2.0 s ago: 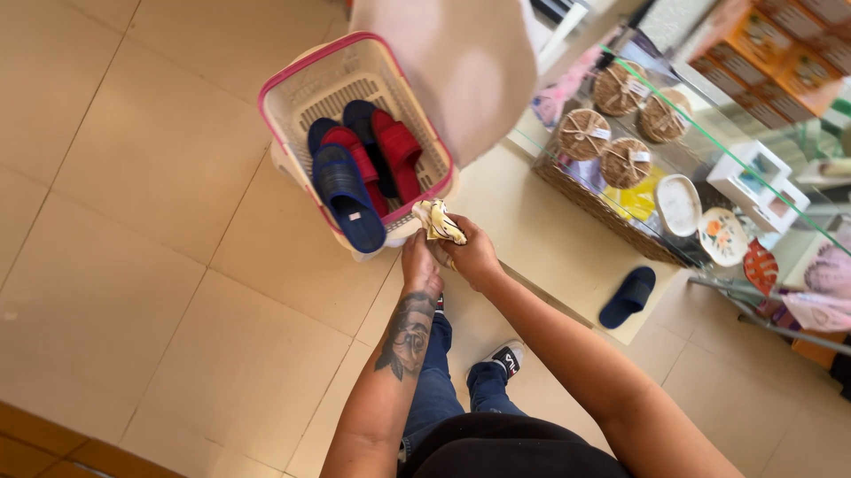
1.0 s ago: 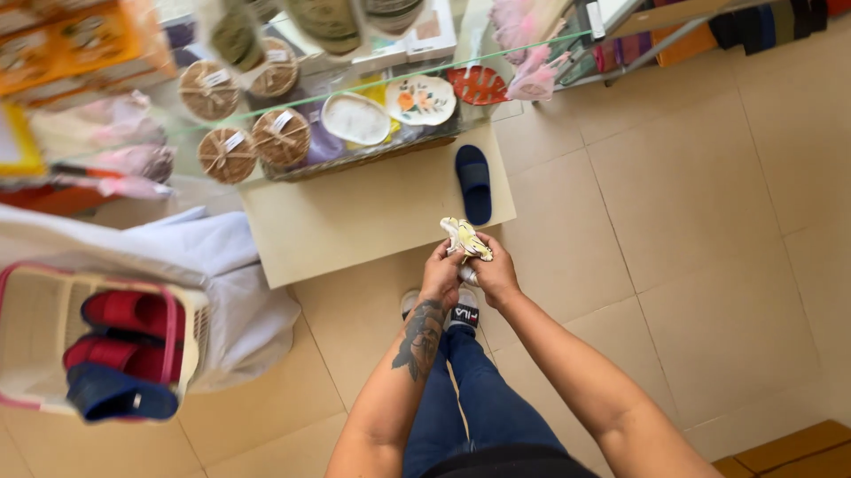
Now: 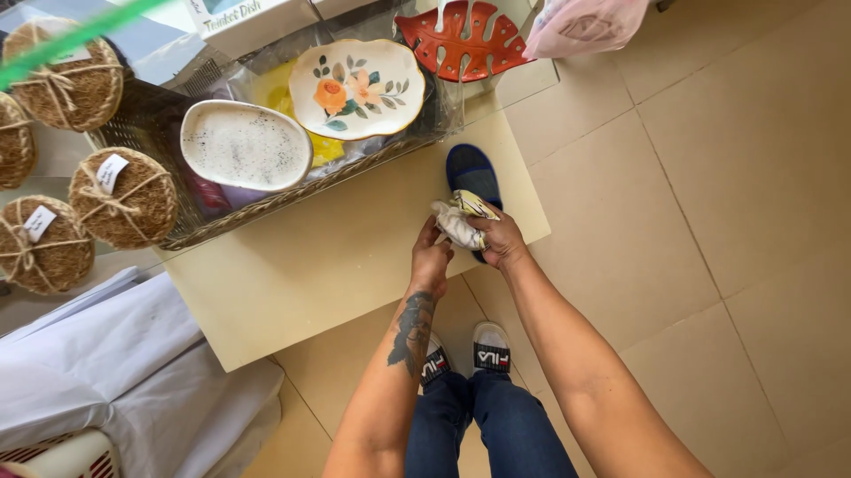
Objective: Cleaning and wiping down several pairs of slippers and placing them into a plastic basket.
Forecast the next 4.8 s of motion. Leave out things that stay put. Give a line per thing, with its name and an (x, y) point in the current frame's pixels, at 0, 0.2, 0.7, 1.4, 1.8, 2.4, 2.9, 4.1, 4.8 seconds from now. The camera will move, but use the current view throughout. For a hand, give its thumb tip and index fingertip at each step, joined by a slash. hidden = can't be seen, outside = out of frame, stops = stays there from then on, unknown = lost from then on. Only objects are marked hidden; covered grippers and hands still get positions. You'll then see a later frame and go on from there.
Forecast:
yellow and white patterned cloth: (463, 219) (464, 252) outside hidden hidden hidden hidden hidden hidden
navy blue slipper with gray strap: (473, 183) (462, 215) (419, 371) outside outside hidden hidden hidden hidden
left hand: (450, 245)/(432, 216) (466, 286)/(433, 251) outside/(398, 418) outside outside unknown
right hand: (464, 218)/(473, 197) (466, 251)/(475, 230) outside/(470, 466) unknown

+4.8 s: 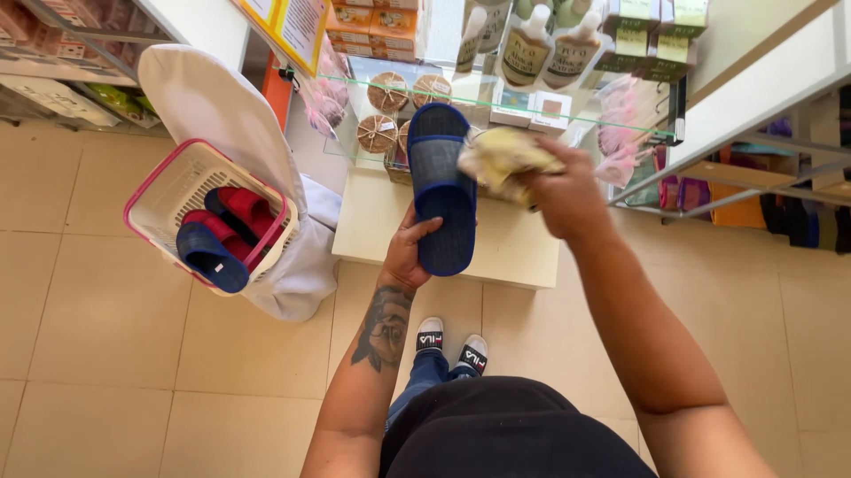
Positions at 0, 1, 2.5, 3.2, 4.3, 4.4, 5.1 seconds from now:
yellow and white patterned cloth: (505, 162) (441, 232) (303, 243) (301, 244) (367, 238) (377, 237) (382, 232)
navy blue slipper with gray strap: (441, 189) (401, 191) (175, 221) (207, 214) (204, 199) stops
left hand: (445, 221)/(434, 185) (416, 212)/(407, 199) (273, 244)/(266, 240) (268, 247)/(252, 252) (356, 238)/(354, 237) (361, 237)/(359, 234) (372, 219)/(372, 211)
right hand: (516, 170)/(520, 132) (472, 250)/(445, 221) (288, 251)/(296, 240) (296, 248)/(302, 240) (372, 239)/(381, 231) (384, 240)/(392, 231) (409, 231)/(436, 211)

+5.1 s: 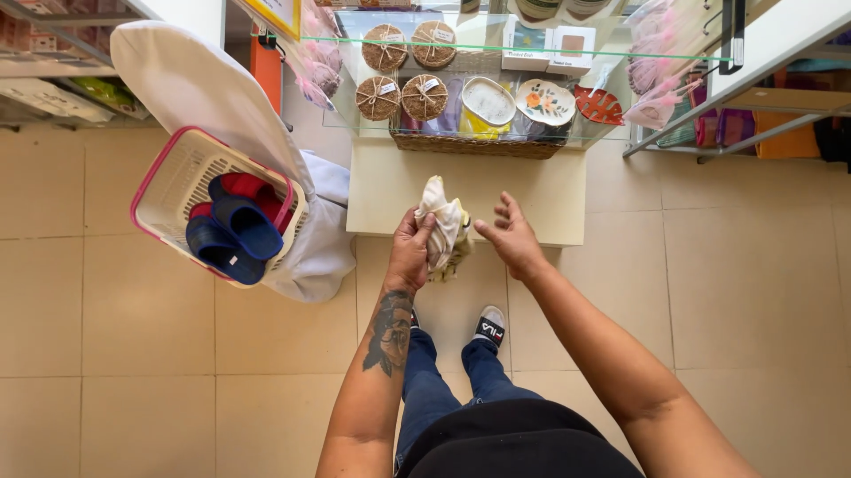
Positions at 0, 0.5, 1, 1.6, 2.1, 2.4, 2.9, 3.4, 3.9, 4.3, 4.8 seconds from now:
yellow and white patterned cloth: (443, 228) (405, 231) (403, 214) (428, 214) (428, 219) (414, 215) (403, 229) (399, 233) (392, 216) (394, 198) (387, 187)
left hand: (429, 215)/(428, 204) (400, 218)/(399, 212) (393, 210)/(399, 204) (418, 218)/(417, 208) (406, 209)/(415, 213) (411, 217)/(411, 212) (399, 239)/(403, 218) (397, 236)/(399, 228) (382, 199)/(384, 196) (384, 212)/(387, 201) (393, 214)/(388, 193)
right hand: (474, 224)/(499, 196) (408, 221)/(410, 213) (397, 197)/(401, 195) (426, 197)/(425, 189) (456, 205)/(468, 192) (434, 209)/(435, 209) (409, 213)/(408, 207) (397, 246)/(403, 228) (403, 187)/(401, 196) (406, 199)/(404, 189) (406, 211)/(399, 190)

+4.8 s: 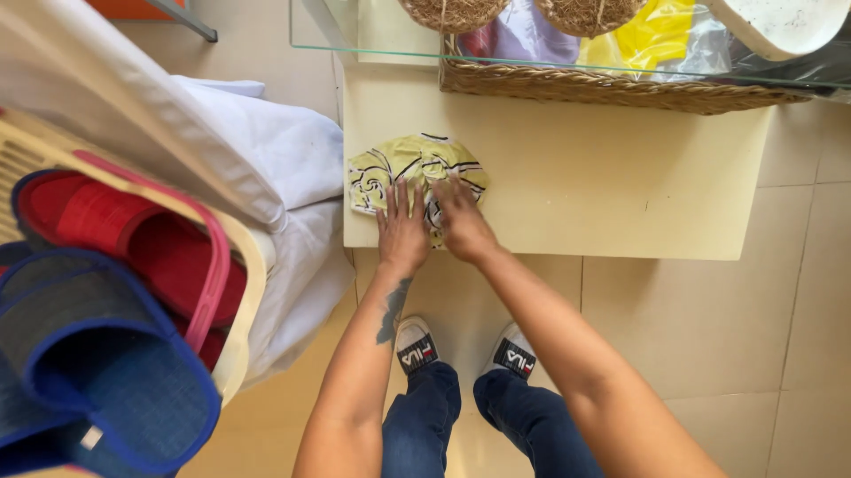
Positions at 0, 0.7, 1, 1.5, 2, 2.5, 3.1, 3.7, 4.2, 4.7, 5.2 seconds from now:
yellow and white patterned cloth: (416, 177) (555, 205) (467, 190) (431, 136) (564, 206) (415, 144) (420, 176) (494, 205) (602, 211) (675, 161) (730, 323)
left hand: (426, 222)/(417, 186) (540, 252)/(543, 221) (464, 242)/(456, 214) (447, 176)/(425, 146) (555, 248)/(554, 220) (418, 191)/(404, 161) (432, 235)/(422, 203) (503, 250)/(489, 223) (595, 253)/(589, 228) (663, 209)/(663, 179) (690, 344)/(690, 331)
right hand: (448, 217)/(436, 183) (546, 251)/(559, 215) (472, 240)/(468, 206) (461, 174)/(450, 148) (556, 248)/(564, 219) (429, 182)/(423, 157) (437, 208)/(429, 186) (510, 245)/(506, 220) (599, 244)/(601, 219) (670, 199)/(686, 174) (730, 344)/(733, 324)

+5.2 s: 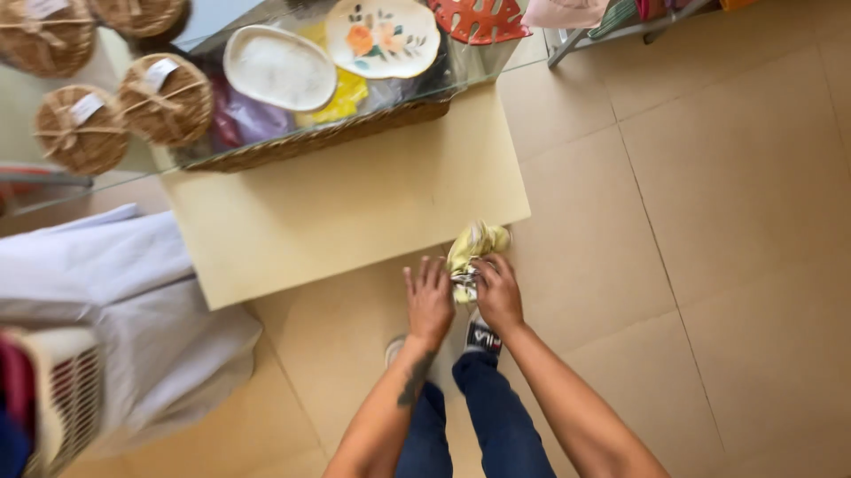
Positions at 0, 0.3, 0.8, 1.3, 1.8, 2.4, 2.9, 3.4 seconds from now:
yellow and white patterned cloth: (472, 258) (432, 315) outside outside outside outside (16, 472) outside
navy blue slipper with gray strap: outside outside outside outside outside outside (145, 356) outside
left hand: (449, 285)/(449, 275) (408, 332)/(411, 329) (153, 455)/(184, 440) outside outside outside/(5, 399) (178, 373)/(194, 378) outside
right hand: (478, 274)/(472, 258) (448, 316)/(443, 299) outside outside outside outside outside/(20, 407) outside

